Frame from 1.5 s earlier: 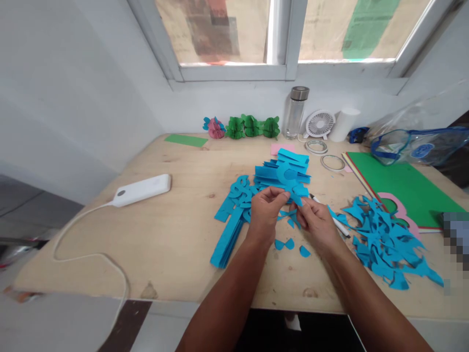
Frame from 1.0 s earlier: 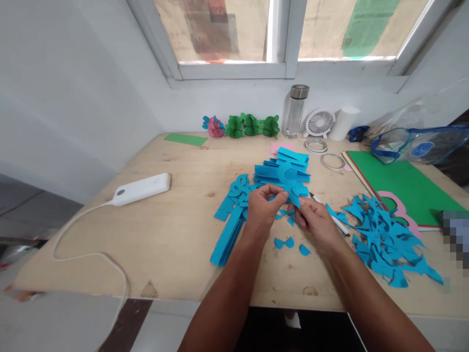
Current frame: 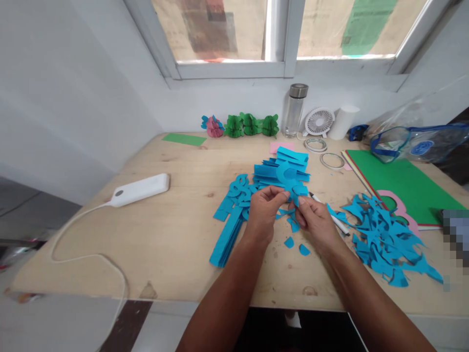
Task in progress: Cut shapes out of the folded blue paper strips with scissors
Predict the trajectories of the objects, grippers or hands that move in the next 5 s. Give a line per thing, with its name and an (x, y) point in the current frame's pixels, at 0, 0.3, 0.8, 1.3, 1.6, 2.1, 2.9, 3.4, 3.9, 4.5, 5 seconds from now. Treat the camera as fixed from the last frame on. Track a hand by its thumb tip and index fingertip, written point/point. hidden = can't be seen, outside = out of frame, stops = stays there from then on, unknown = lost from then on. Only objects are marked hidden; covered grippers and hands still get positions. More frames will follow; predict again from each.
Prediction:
black scissors: hidden hidden (298, 208) (299, 208) (299, 208) (298, 208) (298, 208) (297, 210) (298, 209) (320, 199) (316, 201)
curved blue paper cutout: (292, 185) (291, 185) (290, 184) (290, 185) (289, 185) (289, 184) (289, 184) (290, 183) (291, 185) (298, 191) (299, 193)
left hand: (291, 193)/(287, 198) (290, 192)/(287, 197) (288, 190)/(284, 196) (290, 190)/(286, 197) (291, 191)/(287, 195) (292, 190)/(287, 196) (292, 190)/(287, 197) (293, 190)/(287, 197) (295, 192)/(288, 197) (300, 196)/(293, 201) (302, 198)/(295, 203)
right hand: (297, 196)/(293, 213) (298, 197)/(292, 212) (295, 198)/(291, 213) (297, 197)/(292, 213) (298, 197)/(291, 212) (297, 198)/(291, 212) (297, 198)/(291, 211) (297, 198)/(295, 217) (300, 198)/(298, 220) (311, 191)/(306, 197) (304, 194)/(303, 200)

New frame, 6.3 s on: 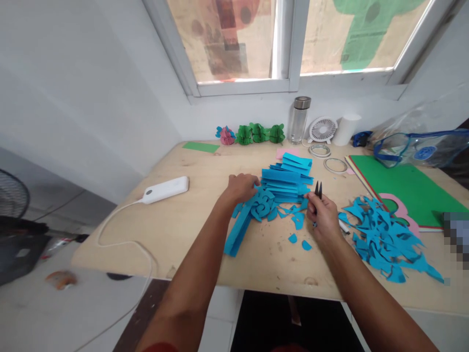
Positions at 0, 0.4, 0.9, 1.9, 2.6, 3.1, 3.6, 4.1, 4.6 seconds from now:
black scissors: (317, 198) (325, 197) (355, 193) (380, 236) (383, 245) (380, 240) (380, 240) (383, 244) (385, 243)
white pen: (341, 224) (341, 224) (341, 224) (331, 203) (336, 203) stops
left hand: (255, 192)/(259, 191) (302, 237)/(299, 214) (354, 259)/(351, 236) (369, 241)/(368, 222) (298, 209)/(301, 209) (302, 211)/(299, 208) (303, 205)/(305, 206) (352, 222)/(355, 220) (309, 234)/(309, 231)
right hand: (308, 192)/(306, 197) (314, 192)/(312, 194) (339, 187)/(336, 191) (372, 233)/(367, 233) (371, 234)/(365, 237) (368, 231)/(363, 233) (370, 231)/(364, 236) (372, 233)/(367, 236) (373, 234)/(368, 238)

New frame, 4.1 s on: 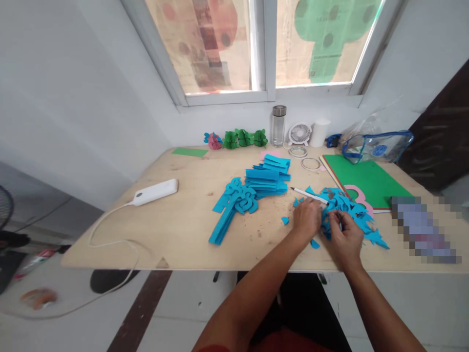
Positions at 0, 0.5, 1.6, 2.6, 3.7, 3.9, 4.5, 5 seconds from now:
black scissors: (339, 223) (340, 222) (335, 221) (290, 210) (288, 202) (290, 188) (289, 186) (288, 182)
bundle of folded blue paper strips: (222, 223) (222, 223) (222, 223) (225, 214) (261, 207) (271, 196) (275, 192) (275, 191)
left hand: (318, 209)/(322, 207) (284, 222)/(285, 219) (316, 238)/(321, 236) (221, 226)/(220, 221) (258, 219)/(253, 209) (271, 210)/(265, 201) (279, 199)/(274, 177) (280, 198)/(274, 176)
right hand: (330, 214)/(328, 218) (331, 215)/(329, 220) (326, 215)/(325, 220) (283, 212)/(283, 215) (281, 202)/(279, 209) (282, 189)/(283, 200) (281, 183)/(280, 189) (279, 180)/(282, 190)

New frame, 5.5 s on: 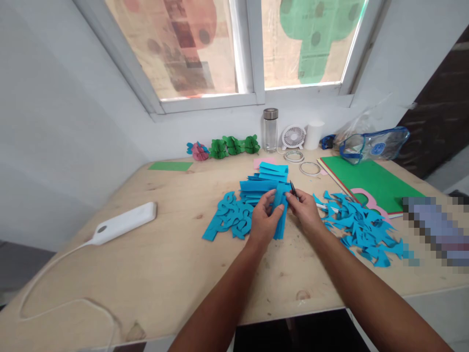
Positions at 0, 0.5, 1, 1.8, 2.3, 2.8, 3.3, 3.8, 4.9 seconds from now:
black scissors: (295, 193) (296, 192) (294, 193) (292, 195) (290, 196) (289, 197) (287, 199) (290, 197) (310, 192)
bundle of folded blue paper strips: (279, 208) (281, 206) (280, 204) (277, 202) (276, 202) (276, 202) (275, 201) (274, 212) (269, 226)
left hand: (284, 205)/(277, 190) (281, 206)/(277, 190) (287, 210)/(275, 188) (279, 207)/(272, 188) (277, 208)/(271, 188) (275, 205)/(271, 188) (275, 203)/(271, 189) (273, 203)/(276, 202) (278, 212)/(280, 213)
right hand: (285, 193)/(287, 201) (285, 195)/(289, 201) (284, 198)/(287, 203) (281, 199)/(287, 205) (279, 200)/(284, 206) (278, 201)/(282, 208) (276, 202)/(282, 209) (278, 201)/(282, 205) (297, 188)/(304, 194)

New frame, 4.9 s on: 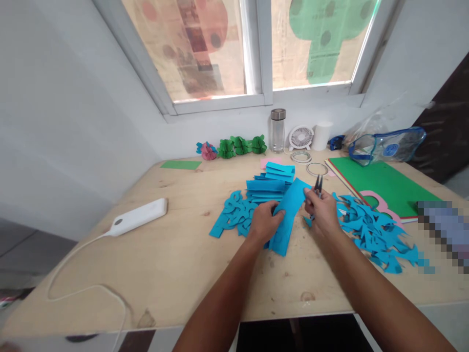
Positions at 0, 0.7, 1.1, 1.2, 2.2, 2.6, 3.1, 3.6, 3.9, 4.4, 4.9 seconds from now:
black scissors: (317, 193) (297, 200) (304, 197) (319, 193) (309, 200) (308, 199) (294, 208) (291, 212) stops
bundle of folded blue paper strips: (275, 225) (264, 211) (275, 226) (270, 230) (259, 235) stops
folded blue paper strip: (289, 215) (289, 217) (289, 227) stops
folded blue paper strip: hidden hidden (283, 217) (287, 204) (289, 216) (276, 195) (262, 189) stops
left hand: (284, 212)/(286, 213) (261, 198)/(263, 200) (277, 207)/(281, 206) (274, 208)/(279, 205) (287, 209)/(285, 219) (281, 198)/(277, 203) (270, 191)/(269, 198) (271, 193)/(272, 196) (274, 194)/(274, 197) stops
right hand: (304, 189)/(311, 195) (290, 204)/(296, 208) (293, 194)/(296, 198) (306, 187)/(310, 192) (294, 201)/(308, 208) (304, 186)/(297, 191) (292, 193)/(283, 203) (287, 197)/(280, 208) stops

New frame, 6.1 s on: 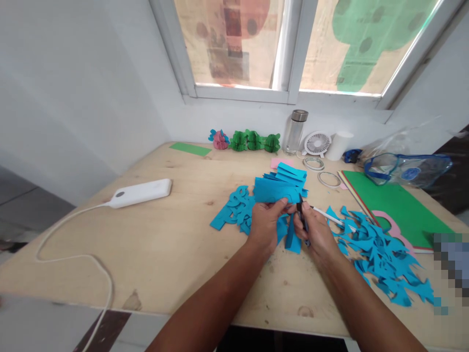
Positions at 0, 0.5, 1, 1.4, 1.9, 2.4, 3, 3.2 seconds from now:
right hand: (301, 202)/(291, 213) (301, 202)/(292, 214) (301, 203)/(293, 215) (300, 202)/(294, 215) (300, 202)/(292, 216) (297, 204)/(296, 225) (295, 205)/(289, 218) (295, 205)/(288, 220)

